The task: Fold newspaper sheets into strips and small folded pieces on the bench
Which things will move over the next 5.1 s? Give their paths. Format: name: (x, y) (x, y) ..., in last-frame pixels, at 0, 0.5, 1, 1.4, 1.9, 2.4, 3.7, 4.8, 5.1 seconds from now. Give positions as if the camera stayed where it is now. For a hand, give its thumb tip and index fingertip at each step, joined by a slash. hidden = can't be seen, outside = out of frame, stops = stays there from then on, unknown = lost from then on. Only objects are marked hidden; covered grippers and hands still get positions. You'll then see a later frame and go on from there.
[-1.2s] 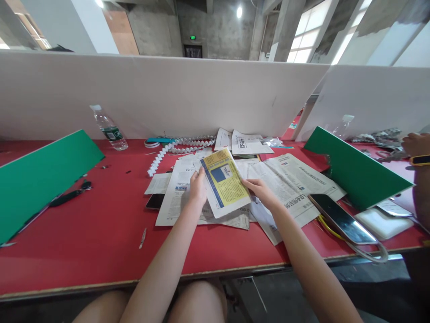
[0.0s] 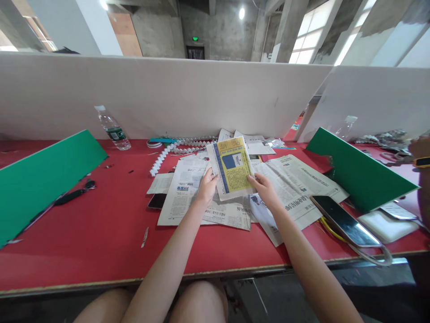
folded newspaper sheet with yellow advert: (232, 168) (237, 162) (239, 162) (239, 162) (235, 159) (232, 159) (243, 169) (247, 181) (244, 184)
left hand: (220, 175)/(219, 166) (226, 177)/(226, 169) (228, 180)/(231, 175) (228, 181)/(232, 178) (222, 177)/(225, 175) (220, 176)/(222, 175) (228, 182)/(227, 184) (231, 190)/(233, 192) (226, 194)/(228, 197)
right hand: (247, 176)/(257, 185) (250, 174)/(250, 178) (251, 172)/(252, 177) (251, 173)/(250, 175) (249, 178)/(248, 180) (247, 181)/(249, 182) (253, 175)/(253, 178) (268, 170)/(269, 168) (269, 170)/(271, 168)

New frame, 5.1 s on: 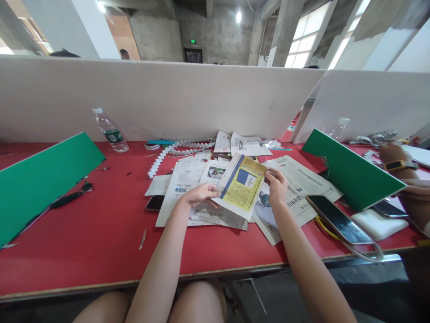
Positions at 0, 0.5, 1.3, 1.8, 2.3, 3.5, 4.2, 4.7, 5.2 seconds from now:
folded newspaper sheet with yellow advert: (241, 185) (241, 203) (236, 204) (231, 196) (235, 196) (242, 226) (245, 221) (246, 219) (239, 209)
left hand: (224, 195)/(225, 197) (228, 185)/(229, 180) (227, 178)/(229, 176) (218, 173)/(219, 171) (219, 174)/(221, 172) (230, 196)/(233, 197) (224, 191)/(224, 195) (232, 189)/(232, 193) (226, 183)/(230, 184)
right hand: (265, 171)/(267, 169) (257, 172)/(256, 172) (247, 177)/(244, 180) (246, 178)/(243, 181) (244, 180)/(245, 185) (235, 198)/(235, 201) (238, 194)/(237, 196) (240, 191)/(238, 194) (245, 190)/(243, 192)

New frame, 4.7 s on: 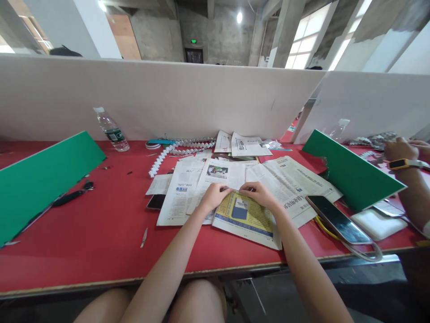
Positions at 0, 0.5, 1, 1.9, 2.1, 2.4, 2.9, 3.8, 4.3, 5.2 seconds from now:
folded newspaper sheet with yellow advert: (247, 218) (240, 208) (231, 201) (235, 173) (238, 178) (248, 182) (243, 182) (251, 198) (239, 200) (230, 222)
left hand: (233, 189)/(233, 193) (227, 182)/(231, 183) (216, 177)/(218, 177) (211, 175)/(210, 169) (220, 178)/(219, 170) (224, 175)/(231, 176) unknown
right hand: (240, 191)/(239, 194) (246, 189)/(244, 192) (251, 187)/(251, 190) (249, 176)/(248, 179) (250, 176)/(250, 179) (261, 174)/(253, 177) (254, 178)/(248, 176) (254, 176)/(249, 182) (257, 176)/(247, 182) (256, 202)/(267, 211)

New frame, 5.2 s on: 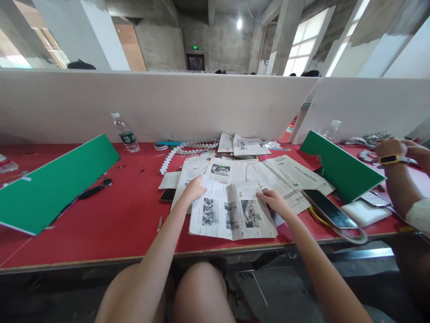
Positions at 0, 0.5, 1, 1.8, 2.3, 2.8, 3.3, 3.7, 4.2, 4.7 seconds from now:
folded newspaper sheet with yellow advert: (232, 211) (231, 218) (234, 219) (239, 187) (240, 206) (237, 224) stops
left hand: (207, 190)/(208, 183) (201, 197)/(203, 177) (215, 209)/(213, 193) (208, 184)/(209, 177) (205, 189)/(207, 184) (208, 210)/(226, 191) (224, 204)/(231, 194) stops
right hand: (256, 194)/(265, 202) (259, 201)/(267, 208) (263, 205)/(261, 205) (272, 195)/(271, 190) (275, 190)/(280, 199) (264, 203)/(272, 210) (262, 199)/(265, 207) (263, 200)/(270, 209) (264, 202)/(269, 211) (265, 204)/(271, 212)

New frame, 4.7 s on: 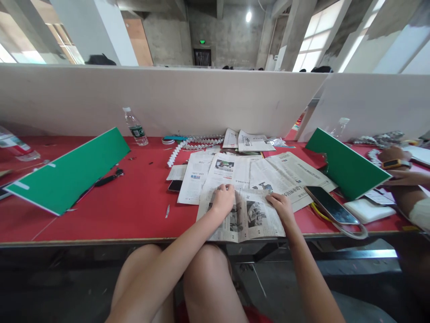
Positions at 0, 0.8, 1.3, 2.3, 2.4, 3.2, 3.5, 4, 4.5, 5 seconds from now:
folded newspaper sheet with yellow advert: (241, 215) (242, 214) (243, 216) (241, 216) (241, 216) (241, 215) (241, 215) (242, 216) (245, 203) (244, 204)
left hand: (228, 195)/(233, 189) (228, 197)/(233, 187) (227, 197)/(233, 191) (234, 206)/(233, 193) (234, 206)/(234, 194) (234, 206)/(233, 194) (234, 206)/(233, 194) (234, 206)/(233, 194) (237, 201)/(236, 196) (237, 206)/(238, 193)
right hand: (268, 197)/(273, 205) (270, 196)/(273, 203) (268, 192)/(270, 202) (270, 205)/(273, 216) (270, 206)/(273, 216) (271, 216)/(275, 228) (272, 217)/(273, 227) (273, 217)/(271, 225) (273, 208)/(275, 217) (273, 206)/(277, 216)

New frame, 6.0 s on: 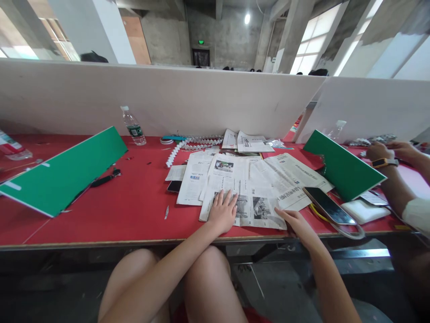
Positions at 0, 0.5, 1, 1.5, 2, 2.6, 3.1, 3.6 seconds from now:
folded newspaper sheet with yellow advert: (243, 207) (243, 205) (243, 206) (243, 205) (265, 204) (224, 196) (221, 201) (221, 203)
right hand: (274, 210)/(277, 222) (274, 219)/(278, 228) (274, 220)/(277, 229) (275, 221)/(278, 228) (281, 219)/(283, 226) (242, 207)/(247, 217) (236, 211)/(243, 220) (233, 213)/(239, 222)

